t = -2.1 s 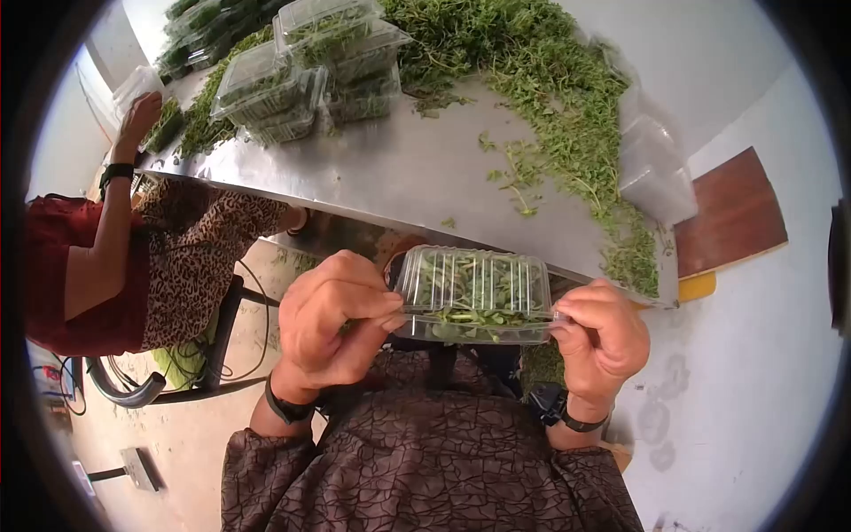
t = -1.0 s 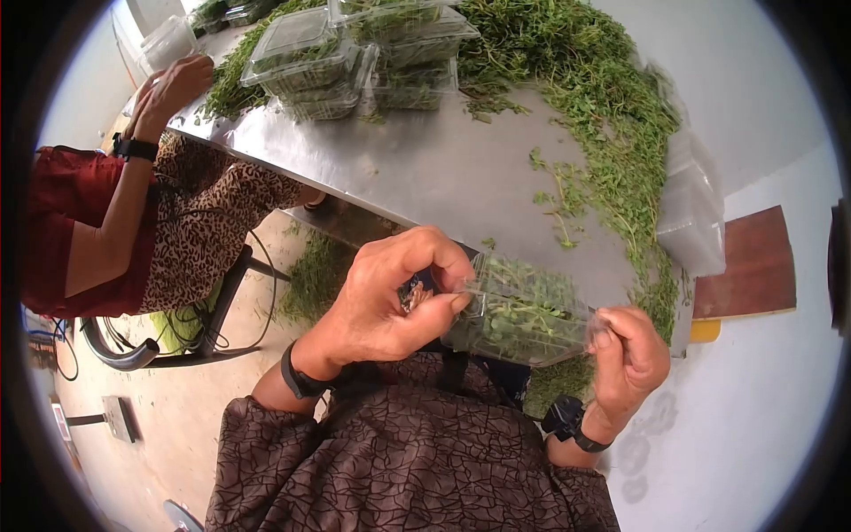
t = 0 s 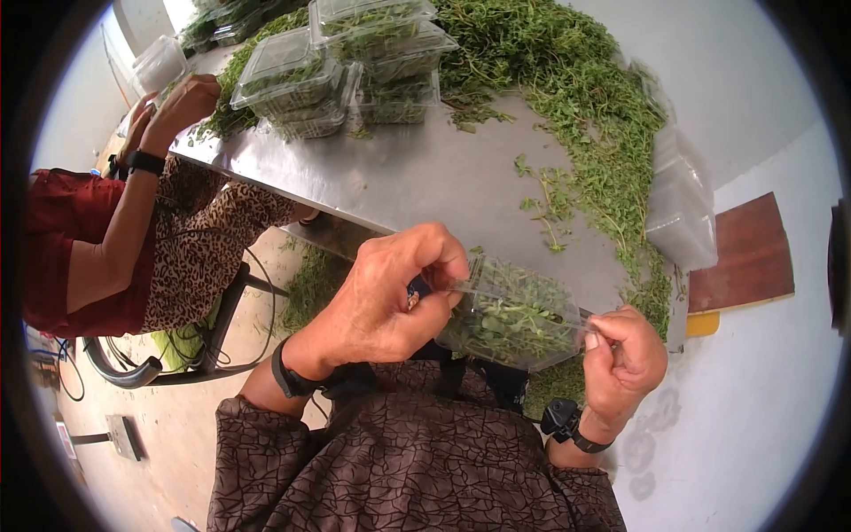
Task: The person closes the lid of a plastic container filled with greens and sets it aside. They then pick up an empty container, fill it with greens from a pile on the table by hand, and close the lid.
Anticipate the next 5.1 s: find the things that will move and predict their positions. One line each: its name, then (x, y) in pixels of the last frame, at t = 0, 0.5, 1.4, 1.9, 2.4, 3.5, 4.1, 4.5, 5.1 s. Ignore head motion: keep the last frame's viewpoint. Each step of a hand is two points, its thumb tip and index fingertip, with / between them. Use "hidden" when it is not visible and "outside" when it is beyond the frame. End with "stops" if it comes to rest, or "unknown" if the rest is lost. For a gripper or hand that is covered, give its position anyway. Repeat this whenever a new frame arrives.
clear plastic clamshell container of greens: (513, 313) (540, 283) (523, 247) (514, 250) (512, 251) (515, 195) (528, 185) (560, 165) (556, 166)
left hand: (429, 297)/(448, 279) (459, 255)/(472, 244) (490, 229)/(509, 211) (499, 230)/(509, 209) (500, 229)/(502, 213) (447, 154)/(444, 157) (489, 211)/(447, 140) (562, 188)/(548, 88) (548, 160)/(539, 113)
right hand: (591, 335)/(597, 324) (616, 311)/(625, 303) (549, 240)/(555, 204) (539, 234)/(550, 225) (541, 226)/(551, 224) (580, 244)/(581, 224) (591, 234)/(593, 206) (572, 237)/(565, 227) (562, 238)/(552, 233)

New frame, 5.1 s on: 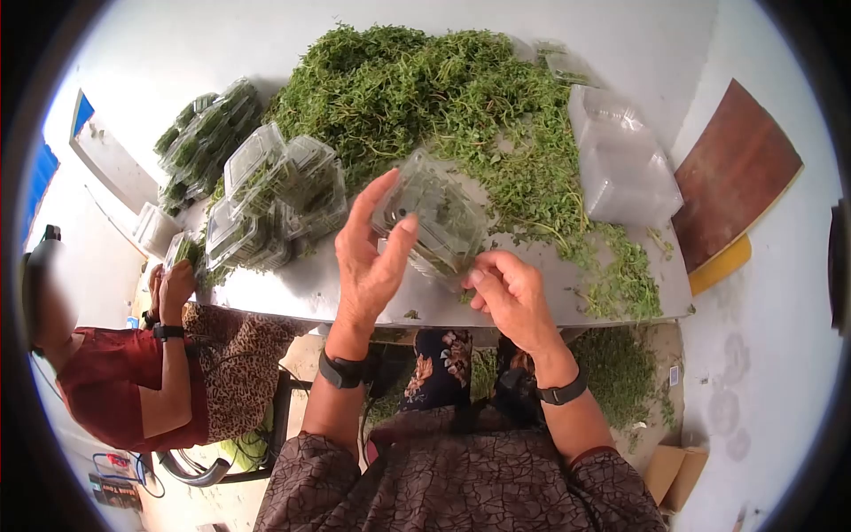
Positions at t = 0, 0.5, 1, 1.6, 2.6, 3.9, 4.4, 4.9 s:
clear plastic clamshell container of greens: (432, 217) (446, 270) (476, 237) (468, 235) (472, 245) (422, 238) (411, 262) (411, 262)
left hand: (410, 221)/(393, 183) (420, 242)/(412, 183) (391, 218)/(395, 178) (446, 261)/(403, 187) (430, 237)/(413, 195) (388, 251)/(391, 238) (423, 232)/(435, 193) (465, 244)/(474, 210)
right hand: (474, 274)/(470, 271) (518, 247)/(491, 214) (517, 243)/(511, 214) (568, 240)/(523, 199) (560, 239)/(533, 198) (482, 261)/(497, 220) (486, 265)/(507, 225) (472, 287)/(473, 271)

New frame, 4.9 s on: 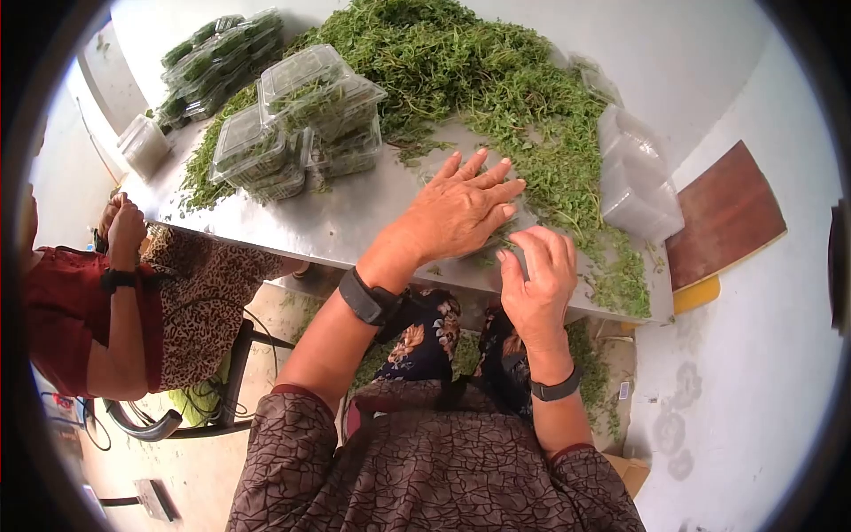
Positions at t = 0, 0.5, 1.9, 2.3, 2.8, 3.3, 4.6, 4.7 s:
right hand: (505, 254)/(515, 237) (527, 253)/(533, 251) (589, 273)/(592, 275) (525, 262)/(549, 244) (506, 250)/(518, 248) (562, 255)/(565, 262) (534, 225)/(533, 216) (523, 227)/(522, 231)

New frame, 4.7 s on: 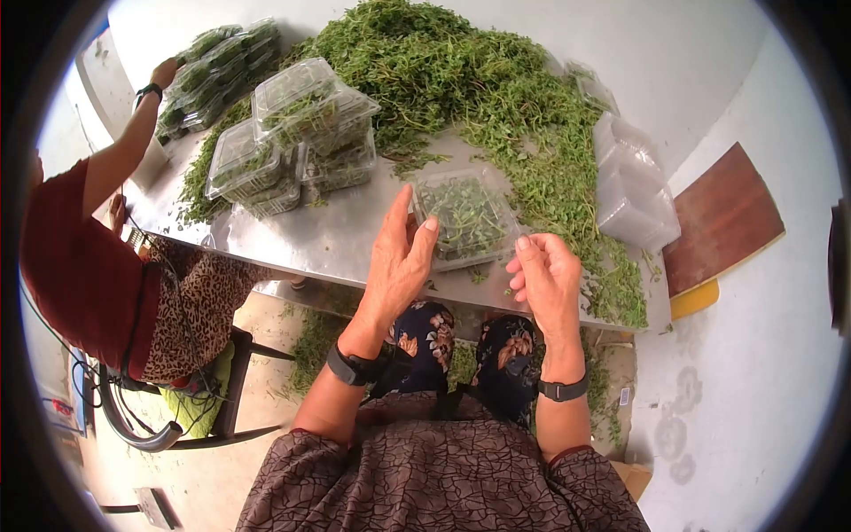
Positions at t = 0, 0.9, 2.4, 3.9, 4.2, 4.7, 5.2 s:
clear plastic clamshell container of greens: (463, 217) (462, 217) (447, 301) (437, 347) (437, 347) (434, 342) (416, 329)
left hand: (432, 222)/(406, 192) (433, 222)/(409, 190) (420, 293)/(406, 249) (416, 346)/(407, 298) (416, 348)/(409, 298) (411, 340)/(403, 291) (384, 317)/(389, 271)
right hand: (517, 240)/(517, 244) (517, 232)/(512, 260) (505, 259)/(505, 279) (508, 319)/(495, 317) (509, 321)/(497, 318) (504, 313)/(492, 309) (500, 307)/(486, 281)

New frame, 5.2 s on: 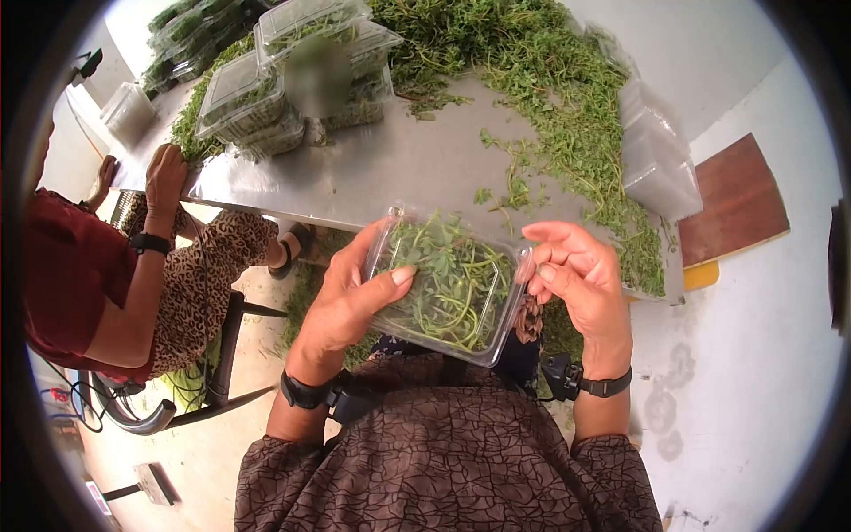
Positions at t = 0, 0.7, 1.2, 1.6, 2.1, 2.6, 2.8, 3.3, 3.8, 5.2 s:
clear plastic clamshell container of greens: (445, 285) (459, 279) (472, 284) (478, 291) (487, 278) (475, 292) (474, 297) (471, 308) (476, 319) (468, 356)
left hand: (411, 270)/(411, 218) (414, 260)/(424, 211) (412, 242)/(432, 204) (418, 250)/(437, 207) (445, 267)/(448, 203) (447, 302)/(423, 225) (449, 318)/(422, 232) (445, 341)/(427, 248) (447, 334)/(435, 263) (446, 322)/(442, 320)
right hand: (542, 263)/(525, 234) (559, 274)/(547, 234) (572, 278)/(573, 244) (579, 275)/(585, 258) (589, 265)/(582, 253) (564, 266)/(559, 258) (556, 275)/(554, 265) (554, 288)/(552, 282) (552, 291)/(550, 287) (514, 312)/(518, 312)

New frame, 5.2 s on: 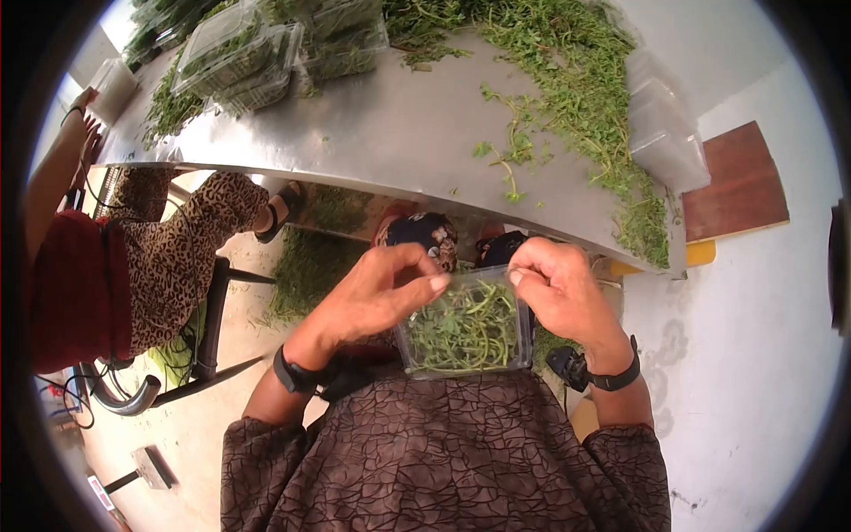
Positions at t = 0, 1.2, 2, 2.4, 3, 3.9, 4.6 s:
clear plastic clamshell container of greens: (464, 322) (422, 338) (417, 331) (422, 318) (421, 244) (464, 160) (453, 138)
left hand: (440, 283)/(435, 282) (438, 294)/(439, 285) (442, 295)/(438, 285) (380, 324)/(390, 277) (375, 296)/(353, 180) (452, 159)/(374, 95) (450, 209)/(488, 157)
right hand: (516, 274)/(520, 274) (457, 300)/(468, 300) (456, 297)/(467, 297) (474, 279)/(476, 284) (520, 227)/(507, 241) (536, 195)/(530, 209) (541, 185)/(517, 198)

